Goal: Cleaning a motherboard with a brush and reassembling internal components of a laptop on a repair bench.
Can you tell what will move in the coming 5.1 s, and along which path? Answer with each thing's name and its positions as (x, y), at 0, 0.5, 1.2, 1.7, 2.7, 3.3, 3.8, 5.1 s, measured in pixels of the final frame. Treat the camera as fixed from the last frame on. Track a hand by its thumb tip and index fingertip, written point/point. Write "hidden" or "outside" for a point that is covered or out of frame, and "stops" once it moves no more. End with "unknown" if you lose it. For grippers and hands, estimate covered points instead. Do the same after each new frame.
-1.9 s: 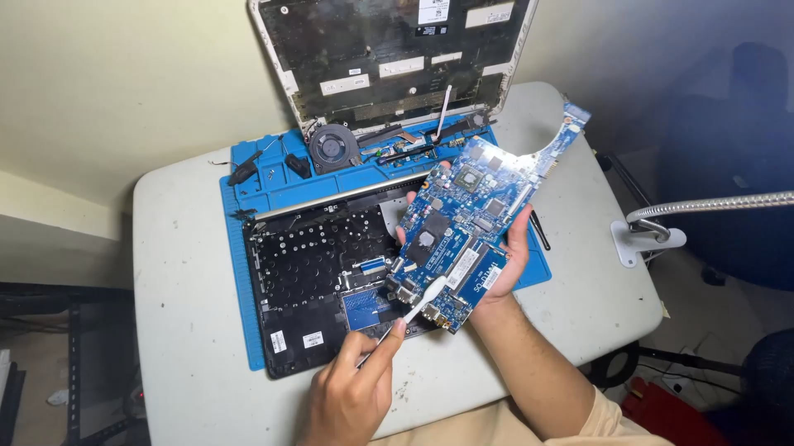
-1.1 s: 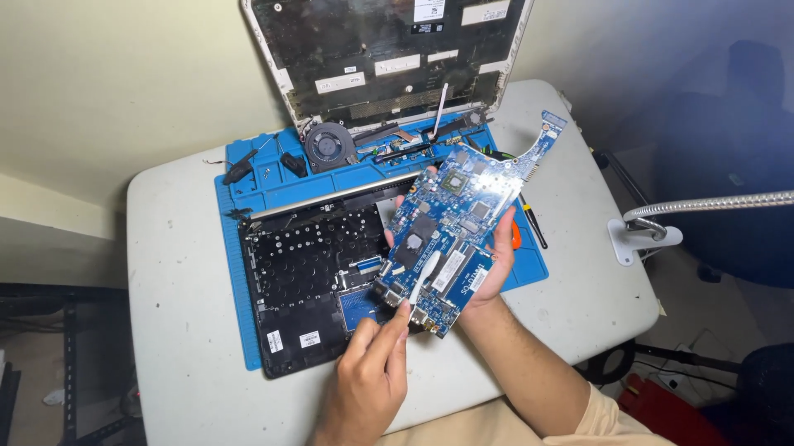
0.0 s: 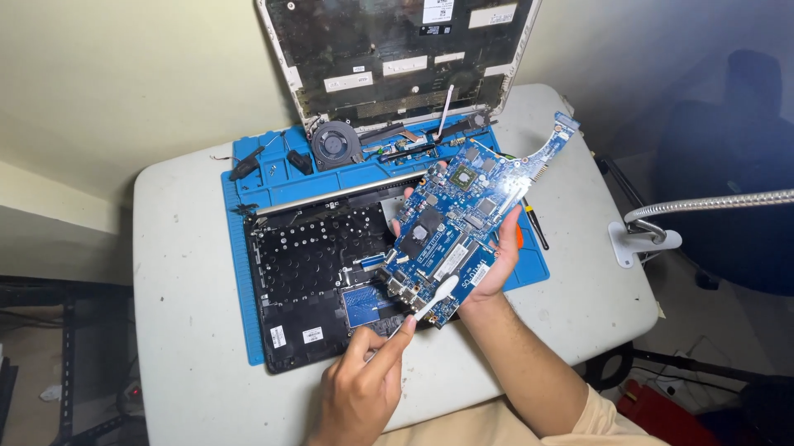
blue laptop motherboard: (460, 232) (449, 234) (434, 241) (437, 239) (460, 227) (444, 236) (445, 237) (425, 261)
white and black toothbrush: (411, 321) (406, 305) (408, 297) (402, 307) (406, 313) (399, 319) (400, 319) (265, 323)
left hand: (392, 345)/(411, 321) (393, 335)/(401, 307) (375, 331)/(403, 300) (368, 341)/(396, 310) (377, 339)/(402, 315) (373, 346)/(393, 324) (375, 344)/(395, 323) (335, 319)/(321, 341)
right hand: (518, 203)/(449, 162) (508, 210)/(427, 175) (489, 221)/(417, 183) (492, 221)/(425, 179) (524, 202)/(446, 161) (500, 208)/(424, 171) (503, 209)/(423, 172) (544, 272)/(395, 182)

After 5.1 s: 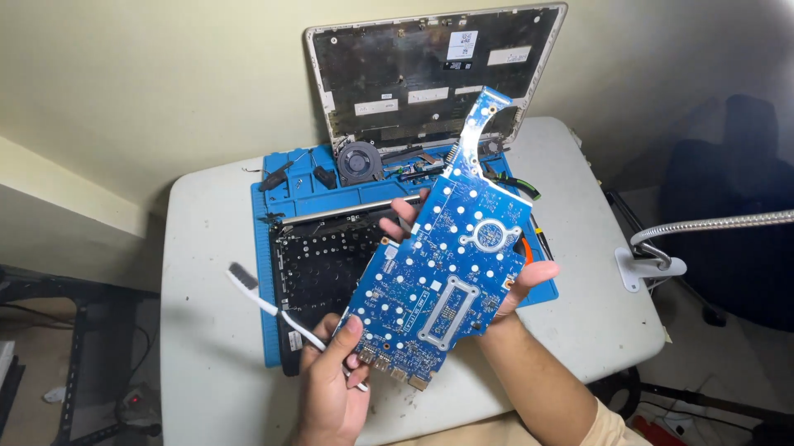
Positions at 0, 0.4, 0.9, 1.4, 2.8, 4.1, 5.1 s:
blue laptop motherboard: (444, 268) (450, 261) (471, 254) (478, 256) (480, 254) (466, 251) (454, 254)
white and black toothbrush: (289, 321) (311, 313) (394, 331) (362, 324) (394, 354) (409, 299) (451, 302)
left hand: (355, 322)/(340, 342) (361, 324)/(361, 315) (382, 352)/(391, 324) (357, 347)/(359, 317) (380, 370)/(394, 350) (398, 325)/(411, 299) (429, 329)/(452, 299)
right hand: (557, 277)/(421, 194) (543, 251)/(426, 201) (552, 257)/(455, 198) (564, 258)/(467, 201) (550, 261)/(471, 203) (536, 256)/(462, 201) (533, 269)/(444, 206)

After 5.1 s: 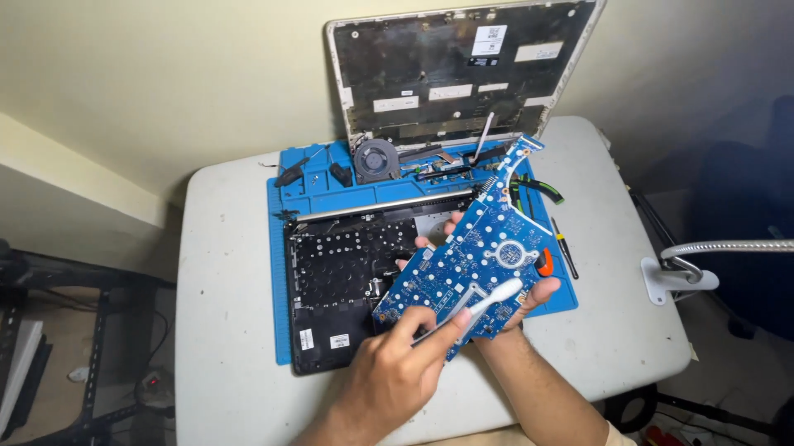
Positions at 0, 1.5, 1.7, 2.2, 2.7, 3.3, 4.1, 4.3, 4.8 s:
blue laptop motherboard: (471, 268) (472, 287) (462, 298) (457, 307) (465, 302) (469, 312) (452, 317) (461, 312) (466, 318)
white and black toothbrush: (466, 316) (455, 267) (423, 249) (369, 199) (385, 237) (379, 238) (376, 242) (374, 248) (382, 242)
left hand: (442, 341)/(468, 313) (423, 288)/(455, 269) (397, 267)/(423, 249) (343, 214)/(375, 203) (356, 242)/(383, 243) (371, 245)/(386, 233) (372, 244)/(387, 236) (371, 251)/(385, 241) (378, 242)/(393, 235)
right hand: (555, 288)/(462, 216) (550, 290)/(449, 224) (548, 286)/(423, 243) (521, 262)/(402, 263) (515, 276)/(414, 254) (557, 270)/(423, 275) (539, 285)/(395, 267) (527, 280)/(415, 267) (529, 289)/(420, 272)

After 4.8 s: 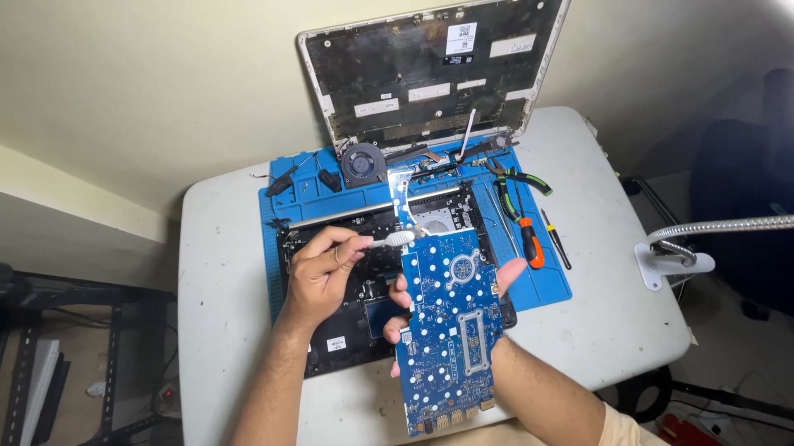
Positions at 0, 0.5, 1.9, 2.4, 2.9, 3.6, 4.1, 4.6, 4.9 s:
blue laptop motherboard: (447, 315) (443, 313) (453, 281) (455, 278) (469, 270) (478, 267) (481, 265) (473, 268) (470, 271)
white and black toothbrush: (363, 245) (354, 245) (391, 277) (401, 292) (434, 319) (391, 302) (424, 334) (409, 303) (413, 287)
left hand: (360, 245)/(374, 238) (352, 247)/(366, 239) (363, 285)/(389, 280) (366, 298)/(398, 291) (394, 332)/(434, 319) (365, 314)/(390, 299) (386, 347)/(424, 332) (377, 319)/(409, 299) (387, 308)/(412, 284)
right hand: (507, 283)/(400, 273) (502, 278)/(393, 275) (519, 264)/(399, 244) (549, 270)/(422, 227) (560, 266)/(438, 215) (575, 274)/(453, 208) (581, 273)/(459, 206) (573, 275)/(453, 210) (567, 278)/(448, 210)

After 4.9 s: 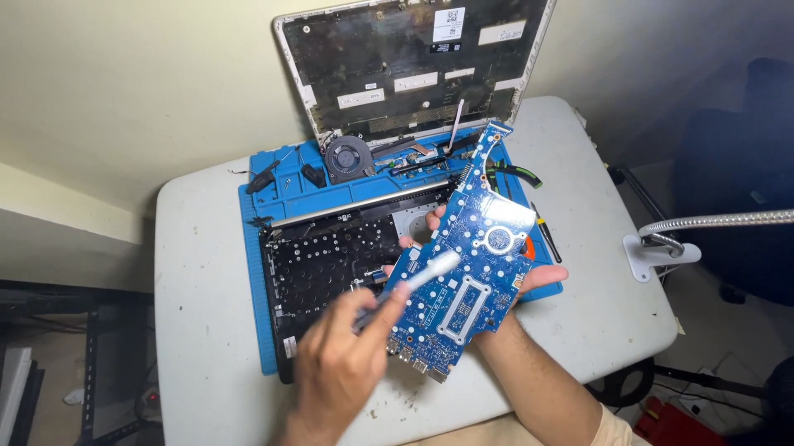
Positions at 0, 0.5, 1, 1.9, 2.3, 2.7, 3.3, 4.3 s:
blue laptop motherboard: (464, 271) (457, 274) (457, 279) (439, 288) (442, 288) (391, 294) (396, 285) (418, 189)
white and black toothbrush: (404, 289) (401, 270) (443, 297) (395, 231) (331, 224) (180, 295) (332, 341) (367, 361)
left hand: (379, 311)/(404, 286) (369, 293)/(399, 271) (399, 328)/(442, 298) (376, 269)/(391, 233) (316, 251)/(330, 225) (203, 326)/(234, 308) (322, 324)/(316, 294) (365, 298)/(342, 277)
right hand: (563, 277)/(440, 208) (557, 280)/(433, 213) (555, 282)/(428, 218) (523, 328)/(410, 251) (505, 387)/(416, 277) (406, 395)/(381, 238) (397, 389)/(343, 272) (391, 277)/(400, 234)

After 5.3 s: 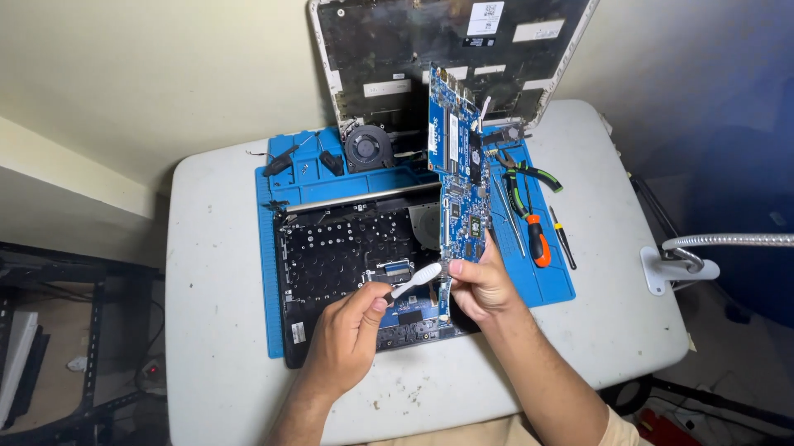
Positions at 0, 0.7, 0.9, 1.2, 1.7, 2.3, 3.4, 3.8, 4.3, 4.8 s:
blue laptop motherboard: (459, 186) (461, 195) (449, 200) (460, 194) (468, 185) (477, 186) (488, 187) stops
white and black toothbrush: (390, 295) (384, 302) (397, 305) (389, 308) (374, 285) (389, 284) (402, 273) (402, 266) (386, 272) (390, 264)
left hand: (379, 301)/(390, 300) (371, 302)/(382, 306) (385, 304)/(393, 308) (378, 307)/(386, 311) (360, 306)/(370, 275) (374, 320)/(390, 280) (381, 302)/(403, 273) (379, 294)/(403, 266) (370, 295)/(385, 260) (367, 292)/(388, 257)
right hand: (448, 266)/(461, 220) (451, 278)/(460, 224) (442, 287)/(449, 229) (446, 290)/(450, 228) (421, 277)/(443, 227) (418, 277)/(443, 229) (415, 269)/(434, 252) (415, 270)/(436, 244) (421, 268)/(450, 232) (421, 269)/(446, 235)

